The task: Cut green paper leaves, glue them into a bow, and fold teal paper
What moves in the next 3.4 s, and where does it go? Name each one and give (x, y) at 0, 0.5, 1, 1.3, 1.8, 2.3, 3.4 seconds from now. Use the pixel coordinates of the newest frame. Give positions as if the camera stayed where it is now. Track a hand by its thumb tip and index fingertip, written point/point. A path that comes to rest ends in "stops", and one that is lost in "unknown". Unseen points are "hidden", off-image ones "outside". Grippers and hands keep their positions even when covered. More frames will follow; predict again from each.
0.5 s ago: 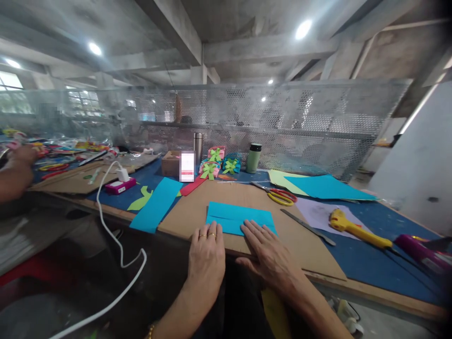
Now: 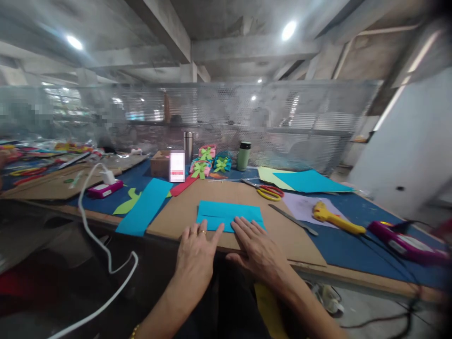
left hand: (205, 243)/(219, 225) (205, 246)/(223, 227) (207, 246)/(224, 225) (208, 245)/(224, 225) (208, 245)/(225, 228) (175, 242)/(194, 223) (237, 264)/(241, 235)
right hand: (228, 255)/(228, 225) (230, 261)/(235, 227) (249, 237)/(258, 231) (241, 241)/(243, 228) (228, 253)/(230, 236) (228, 253)/(231, 236) (257, 224)/(263, 235)

